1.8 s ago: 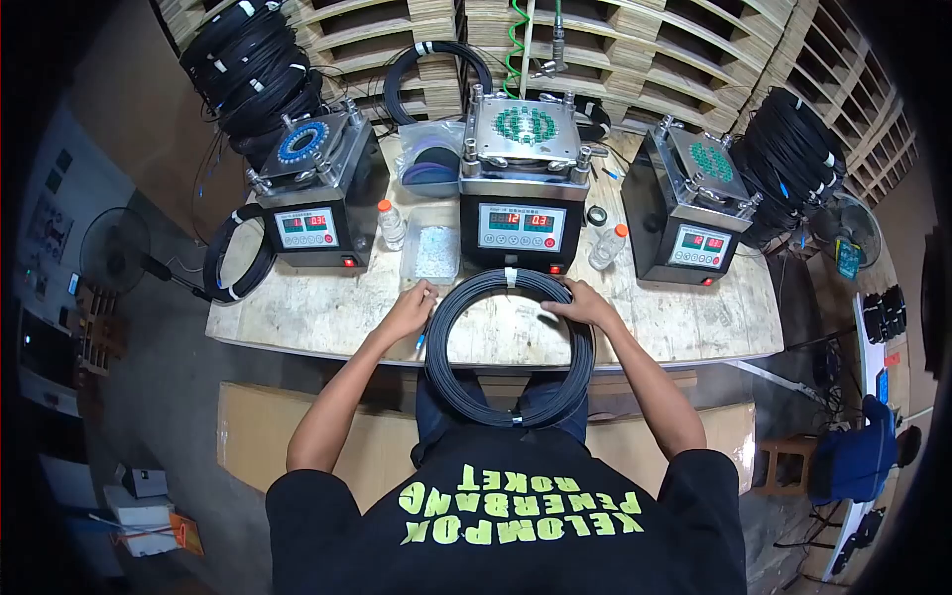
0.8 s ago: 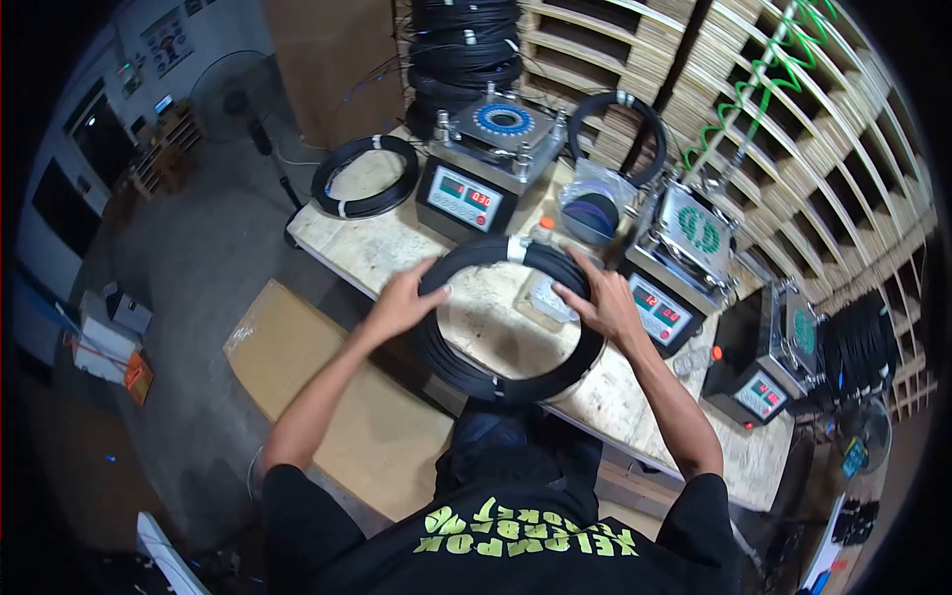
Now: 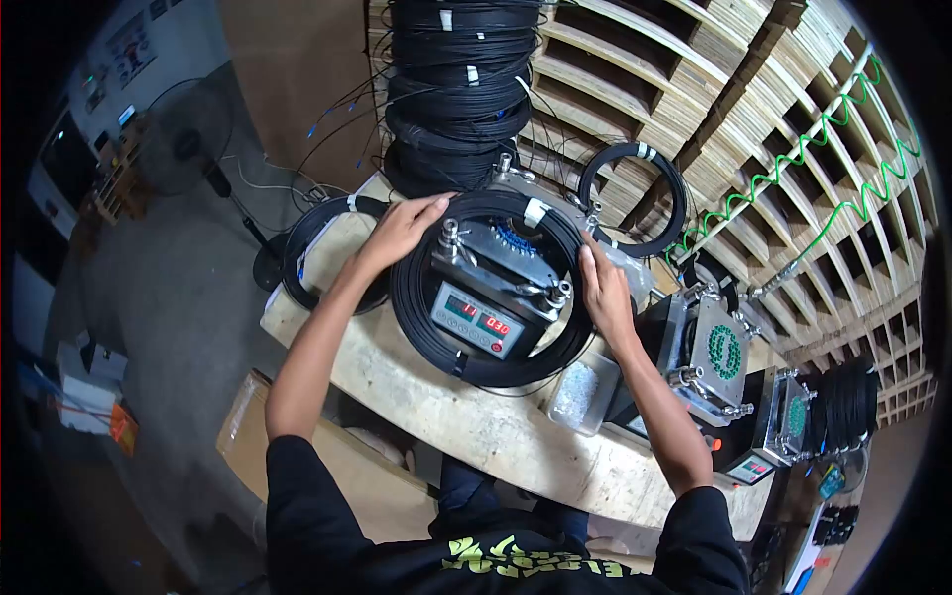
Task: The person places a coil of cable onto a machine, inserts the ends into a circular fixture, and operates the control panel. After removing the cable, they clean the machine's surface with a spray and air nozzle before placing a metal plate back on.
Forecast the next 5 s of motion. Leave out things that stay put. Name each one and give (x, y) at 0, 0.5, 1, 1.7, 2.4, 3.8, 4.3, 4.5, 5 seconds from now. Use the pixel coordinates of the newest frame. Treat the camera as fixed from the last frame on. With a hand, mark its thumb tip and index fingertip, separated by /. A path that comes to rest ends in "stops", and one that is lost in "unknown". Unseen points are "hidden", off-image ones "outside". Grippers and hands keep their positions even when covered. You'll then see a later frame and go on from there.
left hand: (449, 205)/(451, 196) (446, 205)/(453, 197) (441, 210)/(450, 198) (365, 136)/(384, 125) (521, 153)/(521, 152) (524, 178)/(528, 172) (524, 179)/(531, 181) (528, 189)/(535, 189) (557, 147)/(561, 160)
right hand: (583, 251)/(584, 233) (583, 261)/(582, 249) (586, 265)/(586, 255) (661, 278)/(668, 260) (569, 195)/(566, 186) (553, 211)/(560, 200) (558, 178)/(566, 210) (578, 164)/(565, 208) (598, 192)/(602, 191)

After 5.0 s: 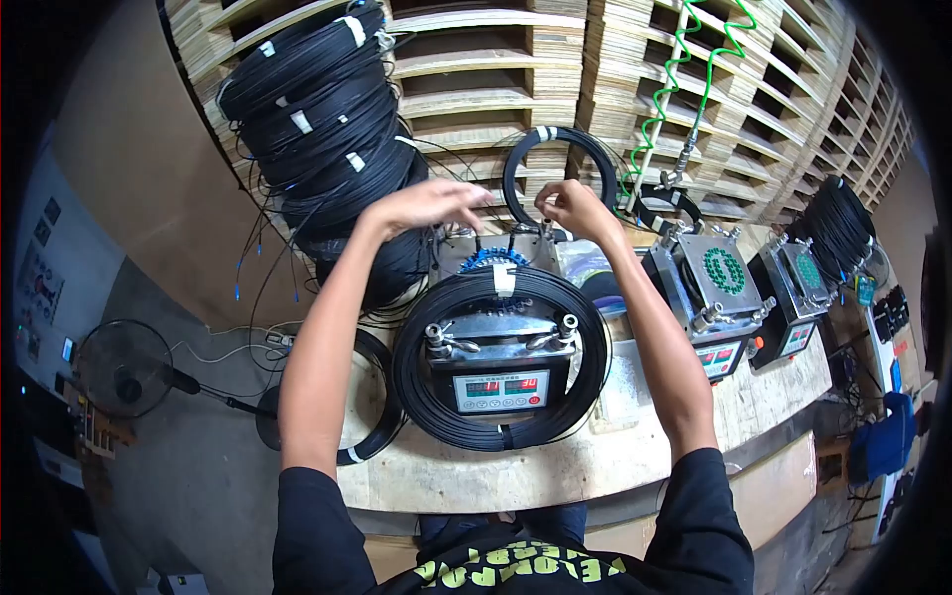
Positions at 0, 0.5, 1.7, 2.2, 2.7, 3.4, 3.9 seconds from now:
left hand: (484, 195)/(491, 201) (466, 242)/(496, 233) (464, 240)/(491, 231) (464, 215)/(466, 222) (419, 209)/(430, 223) (424, 217)/(417, 205) (463, 359)/(457, 327)
right hand: (539, 208)/(540, 203) (534, 206)/(545, 201) (547, 212)/(538, 206) (550, 265)/(554, 225) (549, 276)/(551, 244) (552, 283)/(553, 252) (551, 281)/(551, 256)

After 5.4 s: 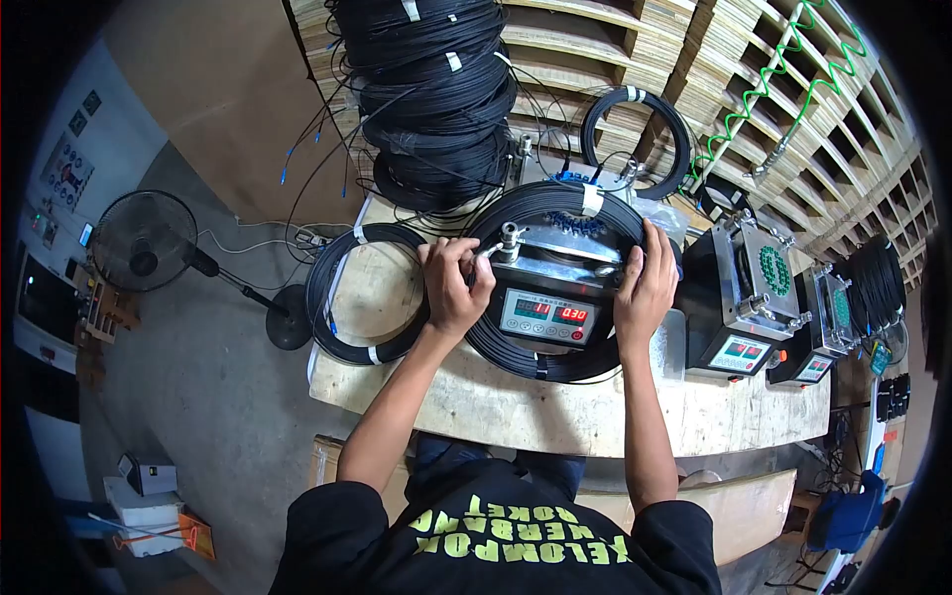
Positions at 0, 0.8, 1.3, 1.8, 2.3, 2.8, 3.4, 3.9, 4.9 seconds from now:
left hand: (482, 253)/(473, 241) (482, 238)/(484, 211) (484, 239)/(484, 207) (485, 237)/(485, 214) (479, 237)/(480, 209) (485, 240)/(484, 211) (485, 242)/(482, 215) (487, 243)/(482, 214) (484, 252)/(491, 217)
right hand: (638, 249)/(650, 223) (655, 288)/(668, 265) (662, 291)/(670, 280) (672, 277)/(672, 275) (663, 288)/(670, 278) (650, 295)/(669, 303) (572, 342)/(582, 327) (574, 339)/(587, 321) (680, 252)/(678, 264)

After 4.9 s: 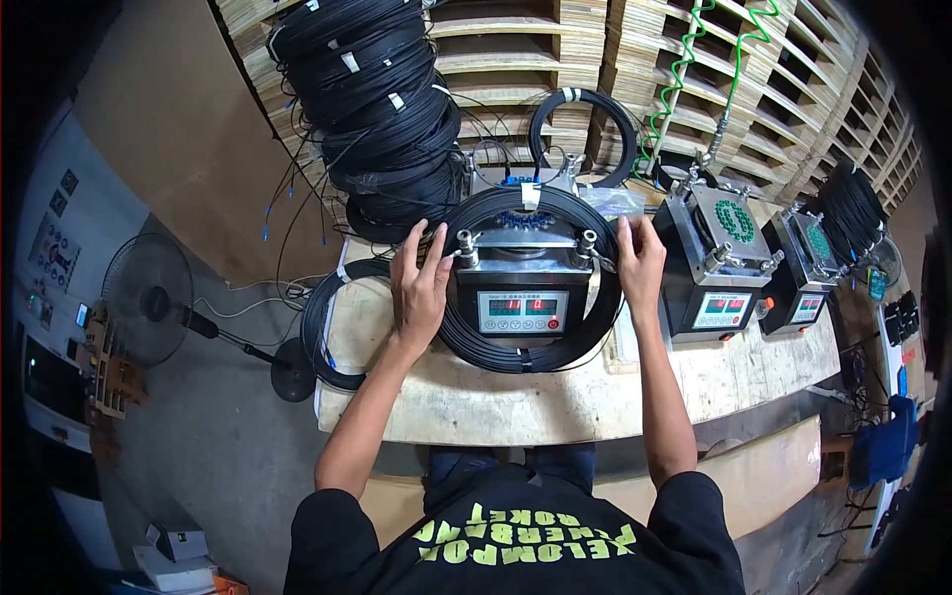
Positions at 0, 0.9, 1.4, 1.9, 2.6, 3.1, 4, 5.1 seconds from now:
left hand: (443, 258)/(443, 227) (455, 147)/(462, 163) (467, 154)/(452, 135) (479, 158)/(460, 143) (467, 166)/(465, 140) (469, 170)/(472, 144) (472, 180)/(481, 147) (478, 174)/(483, 155)
right hand: (622, 219)/(625, 232) (573, 149)/(579, 168) (561, 154)/(564, 146) (564, 153)/(570, 150) (584, 183)/(572, 137) (571, 175)/(565, 137) (573, 176)/(574, 135) (574, 176)/(573, 138)

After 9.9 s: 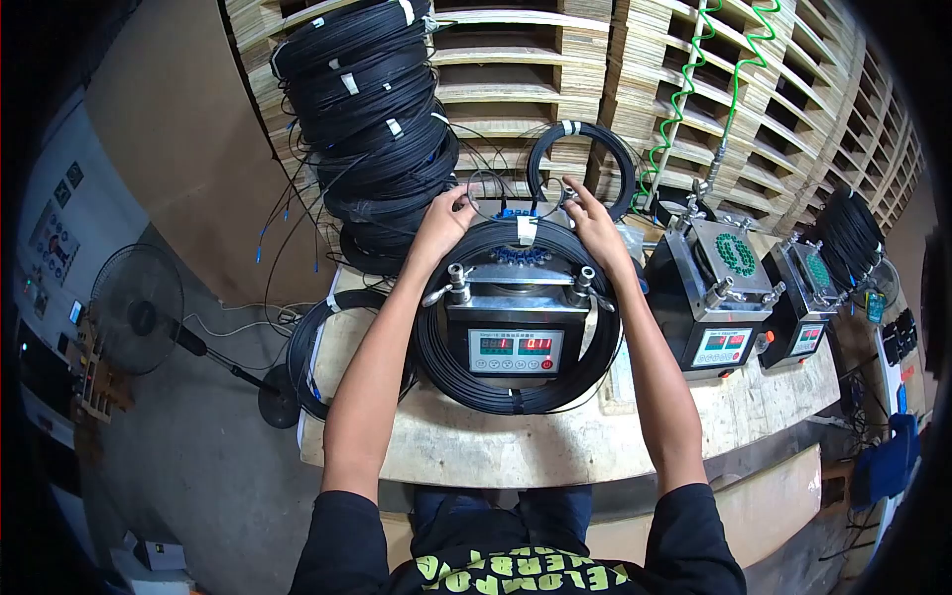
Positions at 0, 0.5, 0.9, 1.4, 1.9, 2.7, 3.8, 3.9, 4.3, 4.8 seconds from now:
left hand: (477, 202)/(476, 188) (472, 188)/(470, 183) (462, 183)/(458, 178) (467, 183)/(461, 178) (464, 182)/(461, 180) (461, 178)/(463, 180) (460, 184)/(457, 196) (459, 184)/(457, 199) (453, 177)/(463, 205) (449, 179)/(459, 203)
right hand: (568, 205)/(566, 178) (577, 200)/(578, 174) (579, 189)/(579, 178) (586, 186)/(578, 175) (584, 185)/(576, 177) (589, 186)/(573, 179) (586, 188)/(578, 189) (586, 188)/(577, 191) (591, 187)/(577, 205) (584, 190)/(579, 189)

